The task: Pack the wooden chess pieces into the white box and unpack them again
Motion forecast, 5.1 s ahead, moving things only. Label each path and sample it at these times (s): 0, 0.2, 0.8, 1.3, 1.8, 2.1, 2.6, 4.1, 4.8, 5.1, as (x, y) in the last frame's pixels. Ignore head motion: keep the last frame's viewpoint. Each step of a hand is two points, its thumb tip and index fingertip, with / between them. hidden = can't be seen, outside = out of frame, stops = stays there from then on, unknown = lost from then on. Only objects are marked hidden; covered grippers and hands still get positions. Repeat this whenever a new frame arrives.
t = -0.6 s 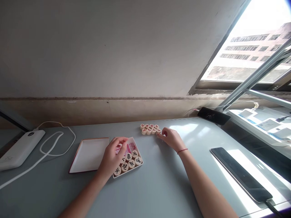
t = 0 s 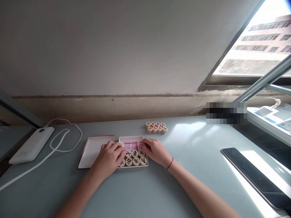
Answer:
wooden chess piece, black character: (127, 153) (126, 152) (123, 148) (126, 147) (126, 146) (132, 148) hidden hidden hidden hidden
wooden chess piece, black character: hidden hidden (124, 152) (135, 141) (139, 144) (139, 145) (139, 146) (152, 134) stops
left hand: (124, 151)/(124, 155) (124, 152)/(125, 156) (126, 150)/(126, 148) (130, 148)/(129, 147) (129, 149)/(128, 143) (132, 152)/(133, 146) (130, 151)/(133, 153) (136, 166)/(140, 155) (129, 156)/(128, 155) (130, 156)/(130, 156)
right hand: (145, 145)/(146, 150) (145, 145)/(146, 150) (141, 147)/(138, 142) (144, 144)/(142, 145) (140, 147)/(137, 143) (137, 152)/(133, 149) (147, 138)/(145, 137) (152, 137)/(152, 134) (140, 144)/(144, 152) (140, 143)/(142, 149)

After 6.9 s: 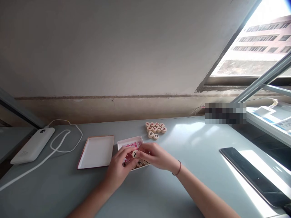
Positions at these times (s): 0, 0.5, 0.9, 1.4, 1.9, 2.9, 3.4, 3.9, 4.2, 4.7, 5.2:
wooden chess piece, black character: (135, 154) (149, 142) (156, 135) stops
left hand: (136, 157)/(136, 151) (134, 158)/(138, 155) stops
right hand: (139, 151)/(145, 157) (158, 135)/(164, 141) (159, 140)/(164, 141) (155, 139)/(157, 135) (155, 135)/(159, 138) (154, 133)/(160, 137) (154, 137)/(158, 135) (146, 144)/(144, 149) (143, 146)/(146, 153) (144, 145)/(147, 152) (145, 150)/(140, 146)

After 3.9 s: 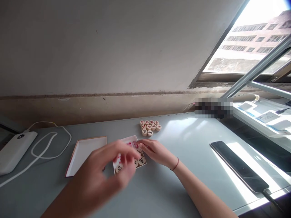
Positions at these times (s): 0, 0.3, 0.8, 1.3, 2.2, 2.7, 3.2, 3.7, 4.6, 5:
wooden chess piece, black character: hidden hidden hidden hidden (132, 141) (139, 144) (156, 131) stops
left hand: (118, 169)/(123, 163) (136, 150)/(133, 156) (133, 156)/(132, 165) (137, 146)/(138, 145) (136, 141)/(134, 138) (138, 141)/(137, 138) (130, 147)/(131, 148) (124, 176)/(126, 163) (139, 153)/(137, 157) (139, 151)/(139, 150)
right hand: (141, 144)/(139, 150) (138, 146)/(141, 153) (139, 145)/(143, 152) (140, 151)/(135, 147) (158, 130)/(159, 132) (143, 141)/(143, 146) (160, 132)/(162, 136) (154, 141)/(157, 143) (141, 148)/(147, 155) (142, 147)/(140, 152)

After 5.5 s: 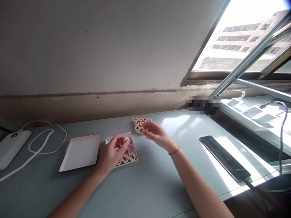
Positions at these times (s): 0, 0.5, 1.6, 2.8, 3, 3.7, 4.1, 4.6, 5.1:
wooden chess piece, black character: (126, 140) (127, 141) (152, 129) stops
wooden chess piece, black character: (142, 130) (152, 130) (152, 132) hidden hidden hidden hidden hidden hidden
wooden chess piece, black character: hidden hidden hidden (112, 158) (115, 159) (116, 156) (126, 151) (138, 138) (137, 135)
wooden chess piece, black character: hidden hidden hidden hidden (119, 156) (136, 138) (135, 138) hidden hidden
left hand: (127, 142)/(126, 141) (128, 145)/(128, 139) (129, 147)/(132, 144) (115, 161)/(113, 161) (117, 160)/(117, 160) (117, 160)/(118, 152) (122, 165)/(121, 153) stops
right hand: (142, 131)/(142, 129) (155, 128)/(156, 129) (154, 131)/(160, 135) (130, 148)/(128, 146) (121, 161)/(122, 157) (137, 136)/(146, 143) (125, 151)/(131, 156) (138, 136)/(148, 142) (137, 140)/(146, 144)

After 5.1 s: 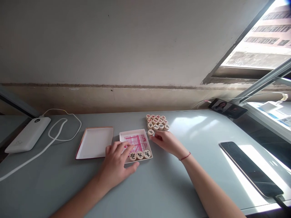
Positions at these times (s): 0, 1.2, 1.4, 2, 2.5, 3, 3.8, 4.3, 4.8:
wooden chess piece, black character: (133, 156) (132, 150) (133, 149) (139, 150) (158, 134) stops
wooden chess piece, black character: (140, 156) (140, 156) (140, 156) (140, 156) (140, 156) (140, 156) (144, 161) (142, 156) (139, 154)
left hand: (135, 161)/(135, 149) (133, 153)/(135, 151) (132, 154)/(137, 148) (136, 157)/(139, 145) (135, 156)/(140, 157) (138, 159)/(141, 152) (142, 162)/(146, 163) (137, 159)/(141, 158) (137, 158)/(139, 154)
right hand: (151, 136)/(160, 142) (158, 133)/(159, 139) (160, 134)/(164, 139) (143, 149)/(146, 154) (161, 135)/(169, 140) (154, 137)/(164, 142) (145, 146)/(150, 154) (146, 156)/(141, 157) (157, 138)/(154, 139)

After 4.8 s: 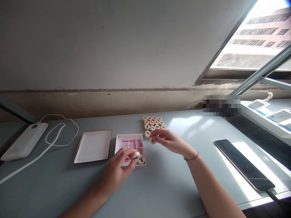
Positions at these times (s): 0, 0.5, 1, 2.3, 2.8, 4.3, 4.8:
wooden chess piece, black character: (136, 155) (137, 157) (160, 135) stops
wooden chess piece, black character: (153, 140) (159, 137) (159, 138) hidden hidden hidden hidden
wooden chess piece, black character: (141, 160) (141, 160) (141, 160) (141, 160) (142, 158) (144, 156) (166, 133)
left hand: (134, 159)/(136, 155) (136, 161)/(138, 155) (140, 167)/(141, 159) (141, 159)/(139, 154) (141, 160)/(141, 163) (142, 158)/(144, 153) (141, 159)/(145, 156)
right hand: (153, 139)/(151, 140) (154, 135)/(157, 139) (159, 135)/(163, 142) (143, 147)/(141, 151) (143, 147)/(143, 154) (146, 154)/(150, 158) (168, 135)/(174, 140)

